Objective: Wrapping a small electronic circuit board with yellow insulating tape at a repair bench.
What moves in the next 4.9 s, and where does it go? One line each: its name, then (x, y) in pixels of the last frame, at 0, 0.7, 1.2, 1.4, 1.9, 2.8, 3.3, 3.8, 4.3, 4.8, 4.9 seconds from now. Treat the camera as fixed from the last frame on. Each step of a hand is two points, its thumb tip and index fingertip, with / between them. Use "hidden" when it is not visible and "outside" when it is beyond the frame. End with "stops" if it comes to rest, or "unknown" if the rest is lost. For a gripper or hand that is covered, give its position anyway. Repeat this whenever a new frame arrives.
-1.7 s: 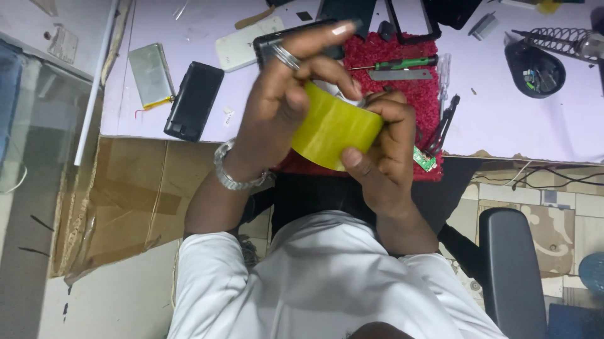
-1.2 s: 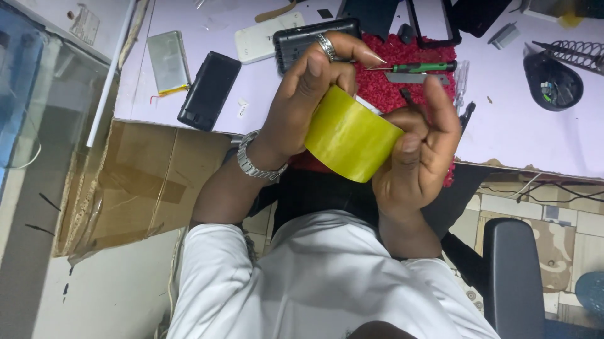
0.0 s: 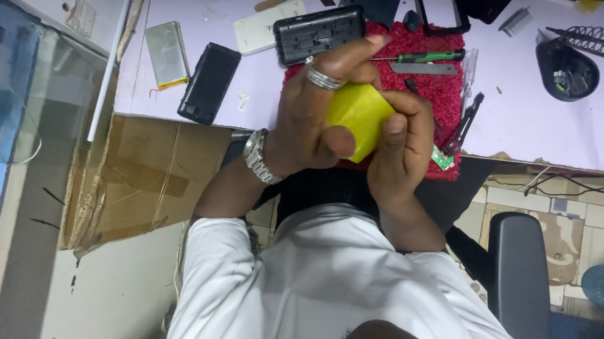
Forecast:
yellow tape roll: (359, 121) (332, 104) (348, 121) (338, 110) (336, 110) (354, 101) (329, 131) (320, 111) (339, 132) (326, 141) (326, 145)
left hand: (342, 150)/(371, 42) (227, 27)/(316, 14) (293, 130)/(356, 41) (233, 63)/(319, 18) (234, 67)/(323, 20) (273, 37)/outside (248, 155)/(320, 55) (216, 52)/(306, 15) (318, 147)/(375, 54) (297, 186)/(366, 91) (298, 199)/(367, 98)
right hand: (400, 120)/(383, 99) (313, 169)/(404, 80) (333, 188)/(376, 98) (354, 161)/(376, 98) (344, 151)/(368, 101) (366, 156)/(406, 112) (359, 151)/(365, 118) (356, 148)/(350, 122) (365, 136)/(363, 119) (365, 142)/(351, 134) (365, 145)/(351, 142)

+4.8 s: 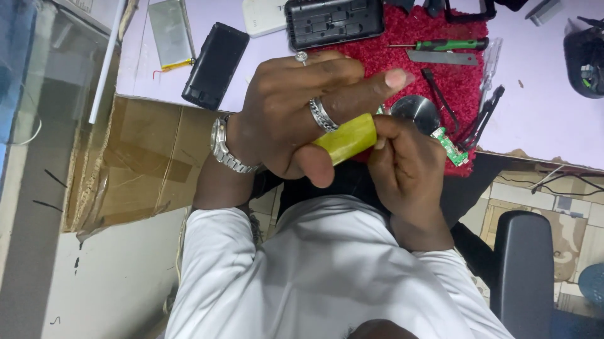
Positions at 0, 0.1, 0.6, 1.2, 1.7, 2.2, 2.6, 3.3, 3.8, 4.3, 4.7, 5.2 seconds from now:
yellow tape roll: (343, 135) (343, 139) (340, 121) (334, 121) (328, 118) (346, 117) (347, 137) (343, 93) (344, 102) (350, 96) (343, 91) (353, 106)
left hand: (314, 183)/(393, 83) (314, 197)/(394, 91) (347, 203)/(398, 91) (342, 211)/(393, 92) (332, 214)/(382, 86) (364, 218)/(408, 87) (311, 207)/(353, 76) (369, 219)/(394, 115) (341, 242)/(381, 143) (340, 234)/(385, 126) (355, 231)/(377, 140) (330, 239)/(370, 137)
right hand: (382, 137)/(367, 127) (383, 140)/(367, 136) (375, 134)/(365, 130) (372, 135)/(362, 130) (370, 133)/(375, 115) (403, 122)/(404, 113) (446, 121)/(460, 79) (390, 110)/(399, 96) (394, 127)/(371, 136) (397, 122)/(382, 97) (400, 121)/(399, 113) (398, 120)/(398, 127)

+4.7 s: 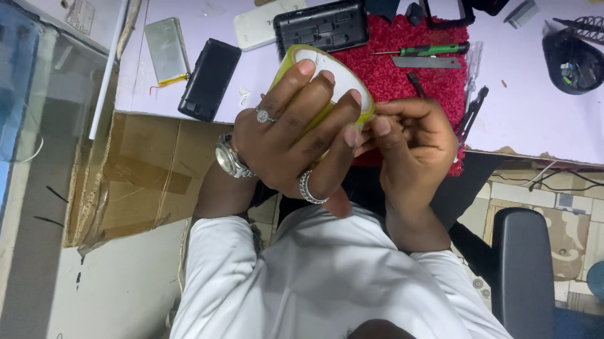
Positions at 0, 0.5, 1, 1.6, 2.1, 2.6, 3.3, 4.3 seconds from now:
yellow tape roll: (325, 92) (335, 106) (295, 102) (360, 82) (348, 91) (351, 105) (381, 117) (399, 202)
left hand: (341, 224)/(355, 134) (317, 233)/(346, 131) (204, 150)/(246, 38) (363, 105)/(369, 53) (348, 79)/(337, 47) (320, 85)/(262, 40) (311, 99)/(258, 66) (251, 286)/(272, 270)
right hand: (383, 119)/(383, 112) (382, 118)/(383, 126) (463, 128)/(462, 143) (343, 133)/(360, 107) (323, 160)/(348, 115) (335, 149)/(373, 115) (339, 169)/(400, 106) (371, 246)/(380, 229)

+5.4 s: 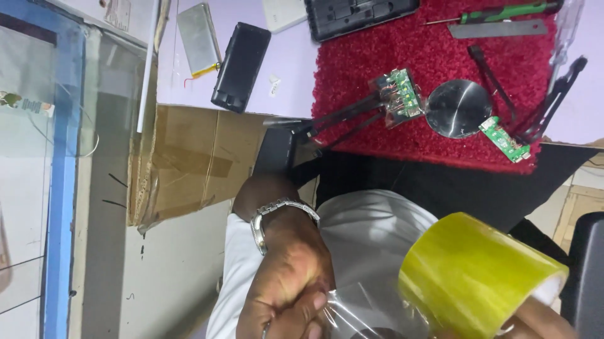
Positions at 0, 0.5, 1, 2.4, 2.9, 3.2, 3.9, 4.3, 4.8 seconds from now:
yellow tape roll: hidden (527, 218) (541, 215) (407, 198) (379, 226) (392, 213) (417, 202) (428, 190) (430, 188)
left hand: (297, 289)/(317, 276) (244, 282)/(261, 245) (291, 57)/(289, 12) (402, 183)/(425, 136) (373, 214)/(370, 140) (383, 170)/(379, 142) (401, 82)/(398, 41) (400, 49)/(386, 59) (394, 59)/(384, 41)

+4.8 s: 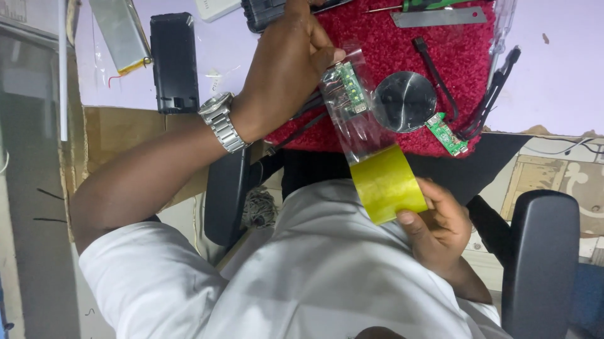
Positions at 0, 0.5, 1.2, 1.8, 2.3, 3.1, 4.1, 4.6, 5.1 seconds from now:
yellow tape roll: (388, 185) (385, 181) (382, 177) (380, 177) (374, 202) (395, 144) (400, 212) (414, 224) (395, 227)
green circuit board with LEDs and wires: (346, 89) (346, 89) (356, 122) (359, 117) (331, 138) (367, 210) (412, 184) (403, 189) (393, 193)
left hand: (343, 51)/(330, 33) (341, 59)/(345, 5) (362, 93)/(354, 37) (353, 93)/(339, 98) (337, 91)/(325, 95) (395, 115)/(391, 119) (454, 135)/(405, 119) (454, 169)/(485, 160) (463, 157)/(434, 140)
right hand: (403, 214)/(414, 178) (399, 209)/(414, 177) (393, 203)/(403, 171) (390, 206)/(402, 175) (384, 237)/(403, 214) (386, 169)/(468, 112) (423, 174)/(427, 152) (438, 178)/(444, 160) (408, 174)/(418, 162)

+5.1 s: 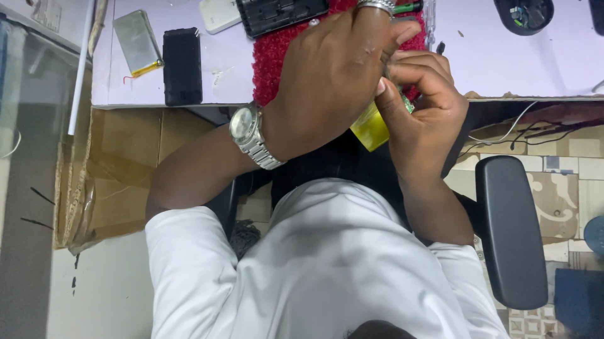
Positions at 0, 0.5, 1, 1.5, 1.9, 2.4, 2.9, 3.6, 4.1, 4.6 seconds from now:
yellow tape roll: (373, 126) (349, 125) (360, 120) (353, 126) (353, 143) (345, 139) (363, 80) (376, 39) (375, 38) (383, 56)
green circuit board with LEDs and wires: (365, 74) (359, 77) (357, 89) (346, 91) (344, 97) (341, 103) (338, 109) (374, 112) (371, 97) (368, 84)
left hand: (405, 40)/(386, 36) (376, 10)/(368, 10) (387, 19)/(369, 12) (369, 7)/outside (424, 36)/outside unknown
right hand: (375, 77)/(382, 76) (364, 105)/(410, 66) (328, 144)/(417, 93) (353, 133)/(390, 85) (345, 137)/(390, 82) (348, 160)/(400, 82) (357, 85)/(419, 18) (385, 53)/outside (391, 52)/(463, 1) (383, 54)/(479, 15)

